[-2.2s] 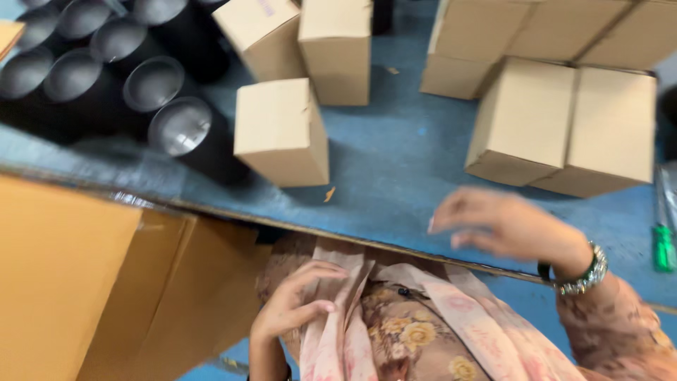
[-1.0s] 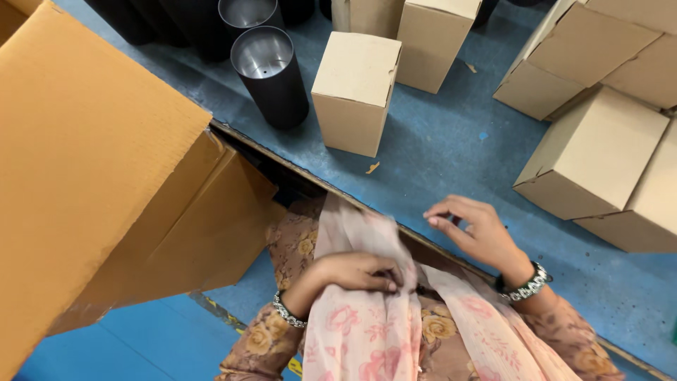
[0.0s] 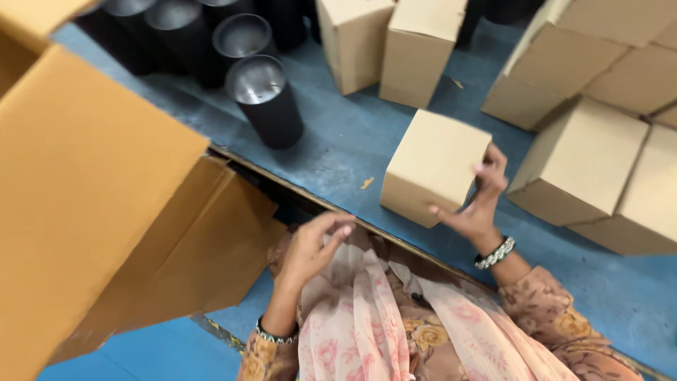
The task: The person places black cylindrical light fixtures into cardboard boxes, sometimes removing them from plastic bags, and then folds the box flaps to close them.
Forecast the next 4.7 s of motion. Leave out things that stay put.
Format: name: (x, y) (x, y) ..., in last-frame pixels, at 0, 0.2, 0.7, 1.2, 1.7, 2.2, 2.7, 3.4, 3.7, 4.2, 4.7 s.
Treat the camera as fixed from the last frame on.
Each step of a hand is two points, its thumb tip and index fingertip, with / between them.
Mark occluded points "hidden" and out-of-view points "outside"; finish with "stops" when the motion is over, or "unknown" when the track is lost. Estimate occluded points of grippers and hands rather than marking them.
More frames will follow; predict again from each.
small brown cardboard box: (434, 167) (439, 173) (430, 168) (434, 173) (428, 169) (423, 172) (389, 205) (414, 170) (422, 167) (431, 161) (431, 163)
clear plastic bag: hidden hidden hidden (459, 177) (459, 177) (459, 177) (459, 177) (459, 177) (459, 177) (445, 145) (448, 145)
left hand: (348, 230)/(352, 217) (392, 193)/(395, 185) (495, 184)/(510, 133) (359, 82)/(379, 92) (340, 113)/(357, 92) (430, 175)/(430, 161) (373, 227)/(372, 220) (395, 222)/(388, 218) (398, 217)/(396, 186) (402, 219)/(403, 176) (401, 221)/(402, 177)
right hand: (428, 205)/(479, 166) (430, 212)/(492, 184) (432, 212)/(493, 187) (427, 213)/(491, 189) (418, 206)/(482, 192) (449, 172)/(460, 139) (398, 224)/(407, 163) (426, 177)/(439, 127) (445, 131)/(445, 97) (477, 88)/(458, 91) (492, 96)/(470, 101)

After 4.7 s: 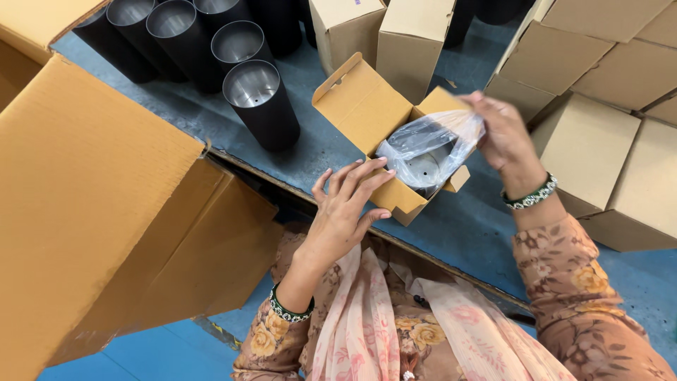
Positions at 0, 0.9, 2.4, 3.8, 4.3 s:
small brown cardboard box: (421, 161) (431, 164) (414, 167) (414, 171) (460, 158)
black cylindrical light fixture: (421, 164) (421, 164) (429, 171) (187, 71) (309, 137)
clear plastic bag: (436, 143) (447, 149) (447, 163) (403, 105) (497, 88)
left hand: (390, 217)/(390, 174) (422, 202)/(429, 165) (429, 198)/(426, 188) (1, 11)/(29, 48) (284, 96)/(279, 102)
right hand: (476, 94)/(456, 100) (494, 124)/(494, 121) (394, 233)/(472, 166) (412, 202)/(451, 148) (446, 183)/(515, 143)

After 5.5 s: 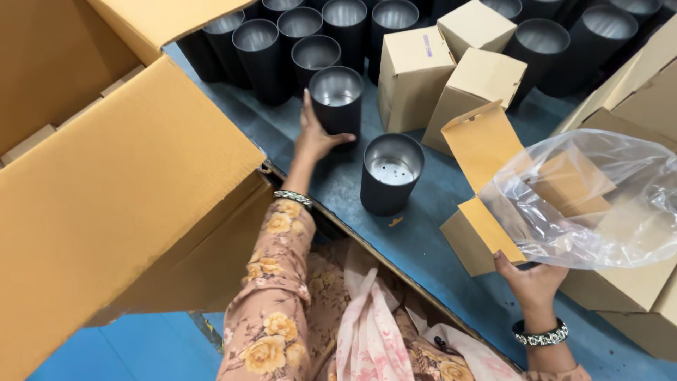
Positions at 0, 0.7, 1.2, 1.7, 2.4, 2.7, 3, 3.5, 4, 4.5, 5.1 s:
small brown cardboard box: (513, 217) (512, 207) (505, 208) (505, 206) (456, 214) (448, 214) (446, 214) (443, 216) (421, 223) (410, 219) (410, 216)
black cylindrical light fixture: (390, 175) (390, 175) (385, 166) (300, 98) stops
black cylindrical light fixture: (336, 106) (369, 87) stops
clear plastic bag: (587, 199) (585, 186) (577, 186) (578, 184) (549, 194) (511, 212) (458, 236) (447, 230) (447, 230) hidden hidden
left hand: (353, 140)/(302, 90) (356, 106)/(313, 84) (402, 198)/(352, 150) (307, 141)/(268, 126) (503, 266)/(549, 170) (483, 217)/(502, 200) (431, 236)/(431, 231) (372, 172)/(379, 149) (397, 200)/(378, 173) (401, 223)/(390, 185) (414, 214)/(392, 174)
right hand: (497, 252)/(542, 231) (494, 244)/(530, 227) (492, 242)/(539, 223) (493, 241)/(541, 222) (444, 258)/(482, 219) (438, 260)/(487, 212) (426, 266)/(482, 218) (432, 257)/(482, 214) (405, 263)/(465, 215) (402, 248)/(432, 211) (396, 255)/(439, 223)

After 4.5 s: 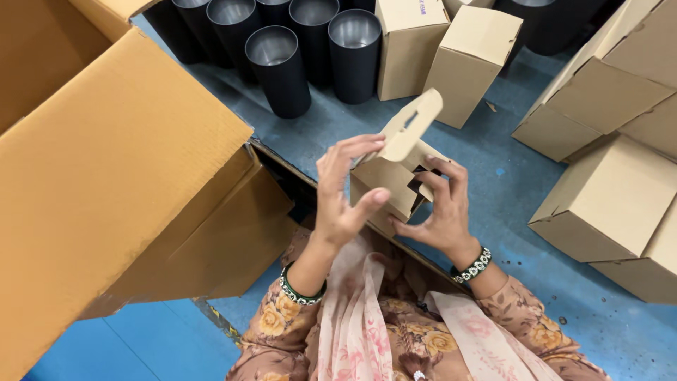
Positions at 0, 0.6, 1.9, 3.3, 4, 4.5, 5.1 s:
small brown cardboard box: (398, 185) (402, 182) (402, 177) (397, 174) (398, 172) (403, 169) (464, 193)
left hand: (387, 188)/(373, 150) (401, 180)/(376, 141) (414, 221)/(423, 198) (419, 213)/(414, 196) (420, 214)/(418, 197) (418, 215)/(417, 199) (391, 239)/(388, 221)
right hand: (393, 216)/(421, 176) (387, 224)/(427, 188) (395, 219)/(430, 199) (424, 221)/(430, 185) (424, 220)/(438, 201) (425, 207)/(430, 170) (439, 225)/(394, 165)

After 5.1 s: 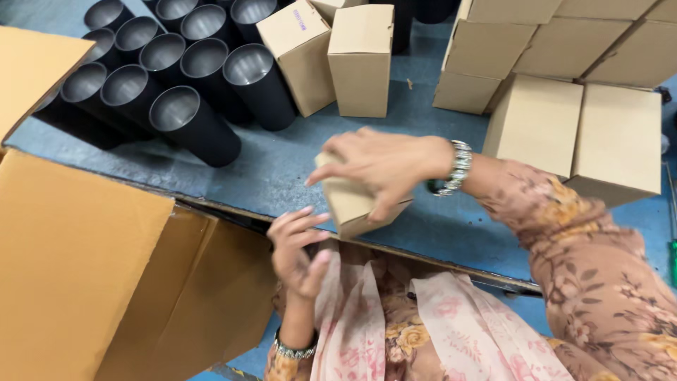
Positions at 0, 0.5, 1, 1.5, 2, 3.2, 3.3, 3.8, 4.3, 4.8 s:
small brown cardboard box: (362, 193) (454, 146) (472, 128) (456, 133) stops
small brown cardboard box: (361, 58) (361, 58) (361, 58) (361, 58) (361, 58) (358, 58) (353, 58) (355, 170) stops
left hand: (330, 251)/(323, 235) (306, 255)/(303, 243) (289, 270)/(284, 258) (289, 275)/(284, 263) (130, 357)/(110, 350) outside/(124, 378) (146, 372)/(132, 367) (216, 306)/(209, 296) (336, 215)/(328, 196) (368, 221)/(349, 173)
right hand: (376, 218)/(312, 179) (425, 206)/(438, 173) (428, 174)/(431, 151) (428, 190)/(430, 159) (384, 282)/(381, 279) (368, 84)/(358, 24) (359, 78)/(347, 23) (355, 195)/(365, 148) (360, 221)/(382, 178) (364, 221)/(389, 175)

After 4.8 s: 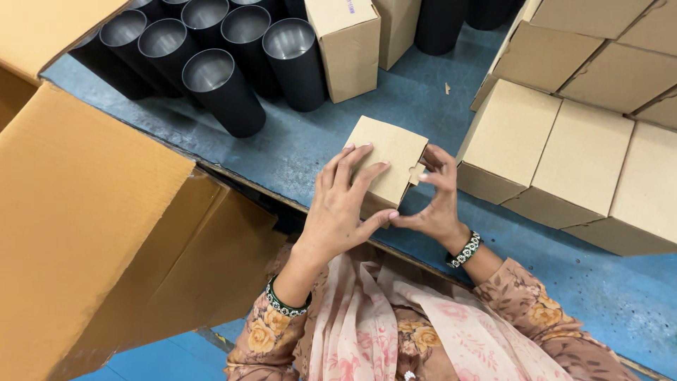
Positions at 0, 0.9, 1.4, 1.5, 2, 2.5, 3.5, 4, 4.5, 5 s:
small brown cardboard box: (385, 164) (383, 164) (383, 164) (387, 165) (384, 183) (380, 178) (384, 193) (384, 196) (392, 188) (394, 188)
left hand: (394, 214)/(384, 162) (393, 214)/(385, 164) (399, 213)/(380, 158) (404, 192)/(381, 140) (415, 187)/(417, 143) (375, 116)/(386, 81) (334, 130)/(334, 115) (394, 209)/(398, 157) (358, 223)/(357, 211) (396, 254)/(360, 228)
right hand: (386, 214)/(422, 171) (411, 188)/(425, 162) (420, 189)/(432, 171) (421, 188)/(434, 172) (416, 207)/(435, 188) (418, 207)/(435, 191) (419, 237)/(423, 192) (411, 206)/(425, 178) (453, 153)/(460, 148) (450, 171)/(448, 159)

